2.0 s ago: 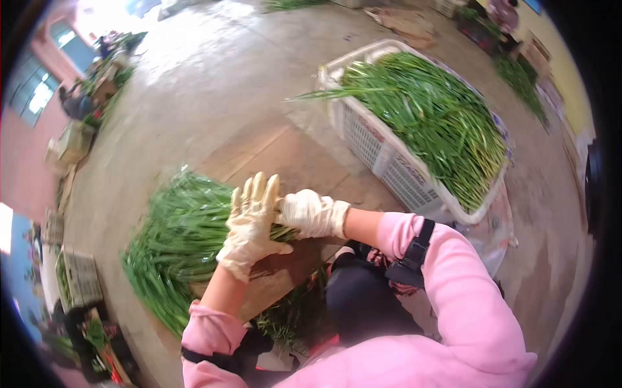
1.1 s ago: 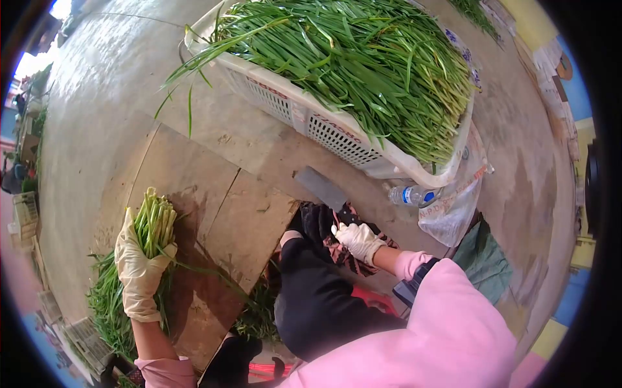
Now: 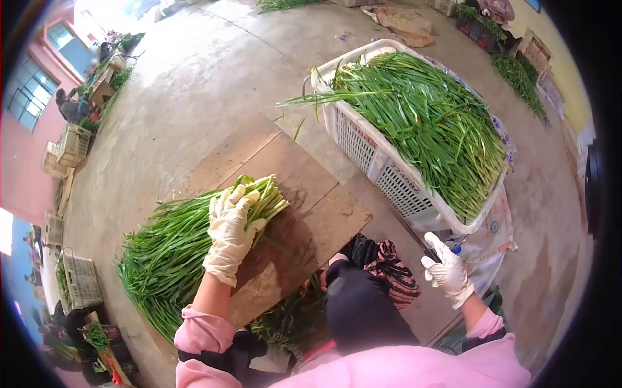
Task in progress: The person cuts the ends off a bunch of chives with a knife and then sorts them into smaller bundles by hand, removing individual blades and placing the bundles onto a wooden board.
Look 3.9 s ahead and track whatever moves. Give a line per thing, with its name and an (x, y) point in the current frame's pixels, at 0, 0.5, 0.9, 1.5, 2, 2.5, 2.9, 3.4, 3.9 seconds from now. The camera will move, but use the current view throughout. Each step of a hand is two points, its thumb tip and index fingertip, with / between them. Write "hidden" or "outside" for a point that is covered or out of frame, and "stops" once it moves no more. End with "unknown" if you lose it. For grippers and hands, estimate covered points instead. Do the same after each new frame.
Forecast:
steel cleaver knife: (416, 238) (287, 185) (276, 201) (276, 188) (282, 220) (282, 211) (291, 170) (281, 212) (274, 204)
left hand: (256, 224)/(255, 197) (255, 223)/(253, 203) (279, 220)/(242, 175) (279, 223)/(245, 177) (278, 220)/(247, 181) (278, 227)/(247, 180) (257, 201)/(244, 179) (278, 223)/(247, 178) (275, 221)/(250, 183)
right hand: (425, 260)/(426, 241) (309, 214)/(311, 201) (297, 225)/(300, 222) (303, 219)/(306, 202) (301, 241)/(306, 226) (300, 238)/(300, 226) (319, 218)/(316, 208) (307, 238)/(308, 224) (293, 225)/(302, 230)

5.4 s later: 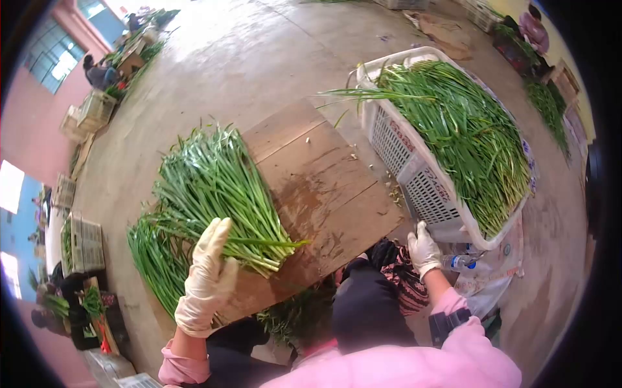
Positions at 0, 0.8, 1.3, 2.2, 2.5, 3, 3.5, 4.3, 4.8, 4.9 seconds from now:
large bunch of green chives: (222, 199) (207, 214) (201, 225) (194, 250) (198, 242) (188, 276) (127, 286) (181, 281) (184, 290) (196, 288)
smaller bunch of green chives: hidden hidden hidden (263, 210) (263, 210) (259, 179) (262, 177) (263, 191) stops
left hand: (226, 261)/(228, 226) (227, 262)/(237, 263) (217, 257)/(239, 252) (223, 284)/(233, 277) (232, 280)/(237, 275) (204, 326)/(216, 323) (159, 352)/(176, 349) (207, 317)/(212, 310) (221, 334)/(226, 323) (234, 340)/(229, 322)
right hand: (411, 235)/(422, 221) (279, 223)/(283, 220) (246, 250)/(248, 246) (268, 285)/(269, 284) (255, 302)/(252, 294) (273, 215)/(268, 170) (283, 206)/(292, 170) (246, 315)/(253, 305) (255, 324)/(261, 321) (251, 314)/(247, 310)

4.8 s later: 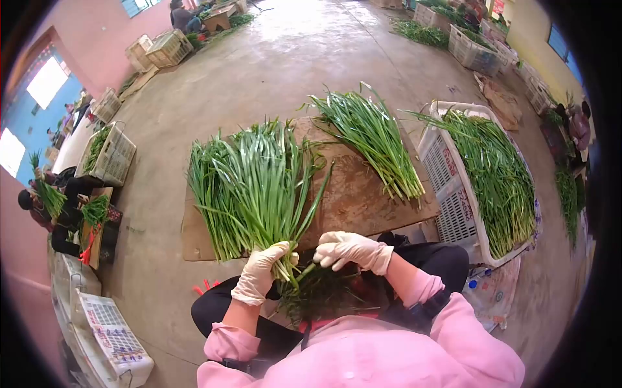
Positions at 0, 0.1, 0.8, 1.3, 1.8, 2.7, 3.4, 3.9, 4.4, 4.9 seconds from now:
large bunch of green chives: (268, 196) (283, 197) (346, 139) (313, 118) (393, 126) (422, 193) (467, 191) (444, 224) (438, 229) (449, 179)
left hand: (284, 248)/(288, 242) (296, 255)/(293, 240) (318, 265)/(299, 221) (318, 153)/(324, 123) (380, 161)/(372, 110) (327, 284)/(335, 272) (322, 278)/(320, 266) (353, 273)/(352, 266) (344, 280)/(349, 259) (289, 286)/(289, 287)
right hand: (320, 247)/(318, 251) (329, 230)/(316, 234) (333, 154)/(328, 141) (304, 179)/(298, 155) (362, 148)/(333, 120) (477, 99)/(457, 78) (550, 121)/(528, 82) (526, 156)/(497, 102) (513, 145)/(486, 104) (541, 119)/(523, 76)

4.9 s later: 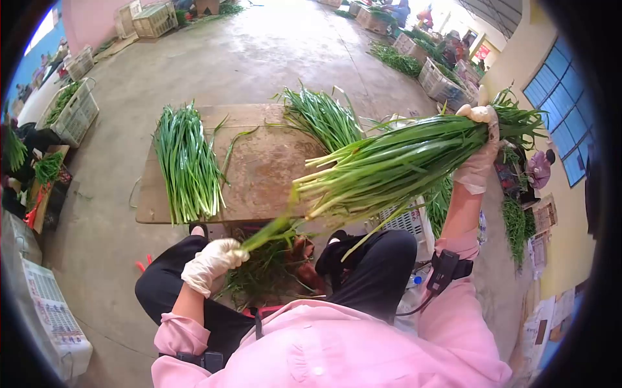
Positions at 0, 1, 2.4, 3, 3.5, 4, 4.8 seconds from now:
large bunch of green chives: (408, 158) (408, 162) (423, 161) (431, 182) (422, 195) (420, 197) (412, 188)
left hand: (246, 255)/(245, 257) (317, 245)/(316, 228) (305, 229)/(309, 260) (238, 250)/(231, 250) (330, 212)/(333, 196) (328, 225)/(329, 214) (315, 228)/(317, 225)
right hand: (489, 115)/(479, 90) (482, 113)/(467, 86) (489, 119)/(474, 93) (505, 147)/(511, 148) (500, 145)/(497, 109) (492, 148)/(487, 113) (473, 141)/(460, 110)

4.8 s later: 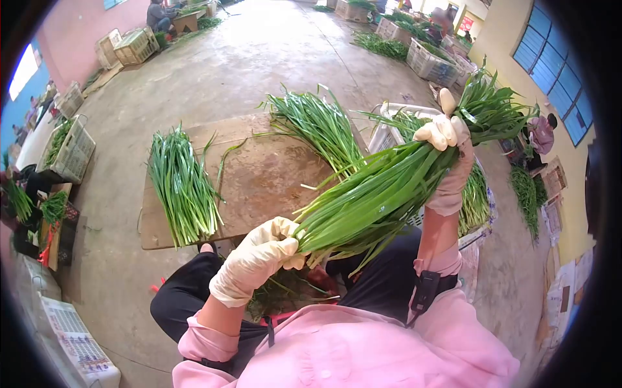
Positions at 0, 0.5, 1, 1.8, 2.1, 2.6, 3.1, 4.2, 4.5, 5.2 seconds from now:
large bunch of green chives: (398, 184) (399, 186) (391, 189) (396, 186) (390, 191) (347, 166) (192, 218) (179, 261) (180, 260) (152, 243)
left hand: (295, 243)/(300, 237) (281, 215)/(295, 233) (283, 242)/(284, 230) (264, 207)/(278, 206) (247, 228)/(259, 225) (311, 261)/(275, 184) (214, 222)/(222, 205) (118, 248)/(122, 213) (129, 246)/(135, 209) (102, 237)/(108, 217)
right hand: (460, 123)/(440, 90) (449, 123)/(424, 94) (447, 123)/(420, 96) (447, 125)/(420, 96) (441, 127)/(414, 96) (330, 169)/(316, 169) (202, 213)/(186, 152) (287, 251)/(282, 248) (265, 255)/(251, 222) (276, 246)/(278, 236)

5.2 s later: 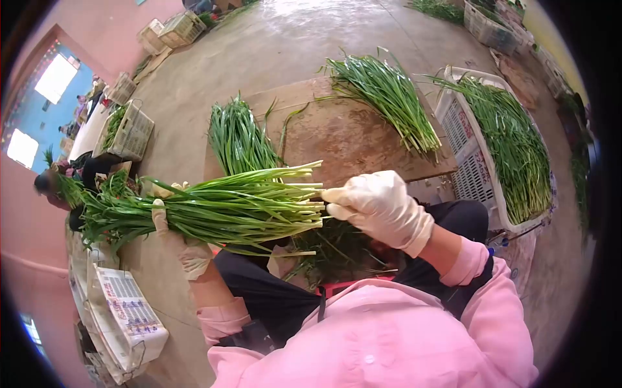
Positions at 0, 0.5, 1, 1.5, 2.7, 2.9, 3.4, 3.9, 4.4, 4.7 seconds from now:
large bunch of green chives: (209, 209) (227, 204) (225, 206) (215, 204) (231, 197) (225, 197) (195, 208) (300, 141) (316, 139) (310, 137)
left hand: (157, 205)/(163, 186) (172, 199)/(180, 180) (166, 202)/(176, 181) (159, 205)/(166, 184) (174, 195)/(182, 177) (162, 201)/(169, 178) (138, 217)/(145, 192) (261, 101)/(275, 101) (296, 104)/(286, 111) (283, 102)/(263, 97)
right hand: (335, 211)/(338, 201) (330, 216)/(327, 191) (322, 215)/(328, 211) (342, 207)/(347, 212) (328, 194)/(328, 185) (352, 178)/(349, 179) (385, 238)/(387, 232) (405, 199)/(405, 204) (372, 212)/(373, 209) (372, 209)/(372, 206)

